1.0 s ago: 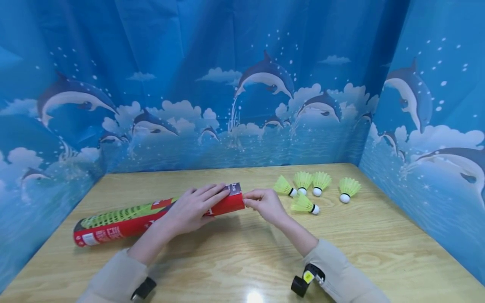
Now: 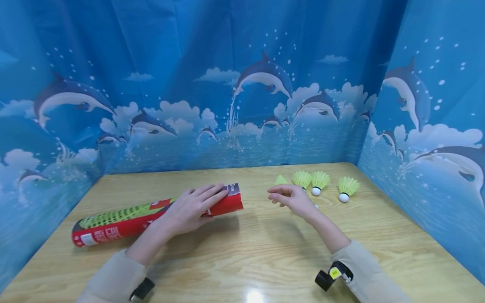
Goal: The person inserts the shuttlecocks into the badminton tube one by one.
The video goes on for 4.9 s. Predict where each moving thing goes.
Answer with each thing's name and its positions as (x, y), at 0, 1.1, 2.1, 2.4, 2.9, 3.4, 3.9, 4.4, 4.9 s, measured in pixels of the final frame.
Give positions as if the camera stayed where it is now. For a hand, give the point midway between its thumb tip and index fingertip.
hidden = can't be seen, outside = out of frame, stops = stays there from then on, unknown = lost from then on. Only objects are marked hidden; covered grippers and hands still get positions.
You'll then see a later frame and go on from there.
yellow shuttlecock: (301, 205) (301, 205) (302, 209) (304, 209) (292, 201) (276, 197) (259, 190) (247, 192) (245, 192)
right hand: (268, 193) (298, 195) (304, 197) (308, 200) (301, 197) (286, 194) (270, 190) (255, 194) (250, 197)

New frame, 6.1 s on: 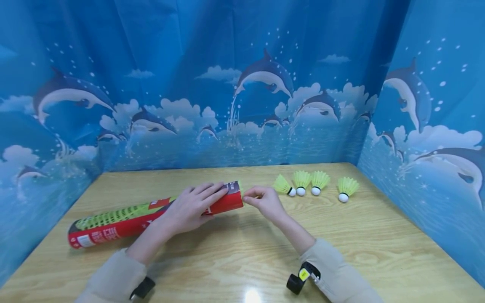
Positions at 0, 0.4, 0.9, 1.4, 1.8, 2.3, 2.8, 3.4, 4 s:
right hand: (242, 198) (240, 199) (241, 200) (258, 193) (284, 186) (322, 178) (347, 176) (357, 181) (352, 190)

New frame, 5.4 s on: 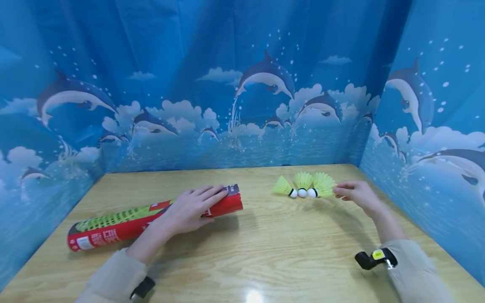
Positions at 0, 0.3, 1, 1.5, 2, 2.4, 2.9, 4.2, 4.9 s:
yellow shuttlecock: (322, 189) (310, 188) (284, 188) (264, 191) (252, 193) (248, 192) (245, 192) hidden hidden
right hand: (334, 188) (323, 187) (296, 187) (275, 191) (261, 194) (254, 194) (248, 195) (241, 200) (254, 200)

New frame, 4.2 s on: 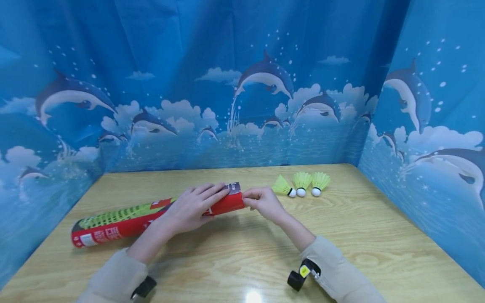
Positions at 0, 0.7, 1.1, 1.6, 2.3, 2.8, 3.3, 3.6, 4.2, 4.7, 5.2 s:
yellow shuttlecock: (319, 183) (319, 183) (319, 183) (319, 183) (319, 183) (319, 183) (321, 186) (324, 186) (318, 184) (306, 185) (289, 185)
right hand: (240, 200) (253, 199) (283, 188) (313, 179) (326, 171) (325, 176) (329, 185) (331, 186) (328, 184) (317, 185) (300, 185)

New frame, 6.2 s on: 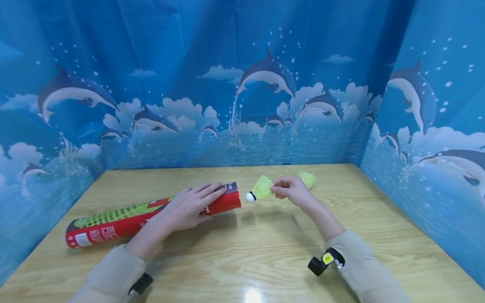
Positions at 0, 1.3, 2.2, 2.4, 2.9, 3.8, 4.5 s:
yellow shuttlecock: (260, 189) (243, 188) (243, 191) (242, 190) (243, 195) hidden hidden
right hand: (271, 189) (247, 187) (245, 188) (244, 189) (241, 193) (238, 196) (248, 196)

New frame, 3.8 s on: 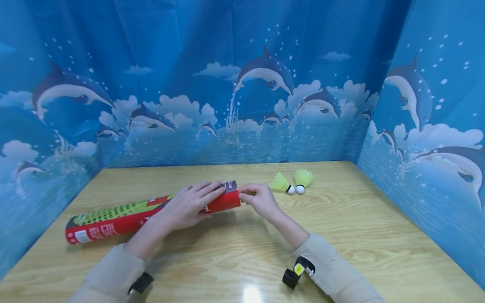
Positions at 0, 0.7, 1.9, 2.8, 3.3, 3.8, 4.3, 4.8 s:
yellow shuttlecock: (302, 180) (302, 180) (302, 180) (301, 181) (303, 185) (307, 180) (301, 178) (282, 179)
right hand: (236, 194) (246, 194) (311, 167) (309, 175) (312, 181) (317, 179) (312, 178) (295, 179)

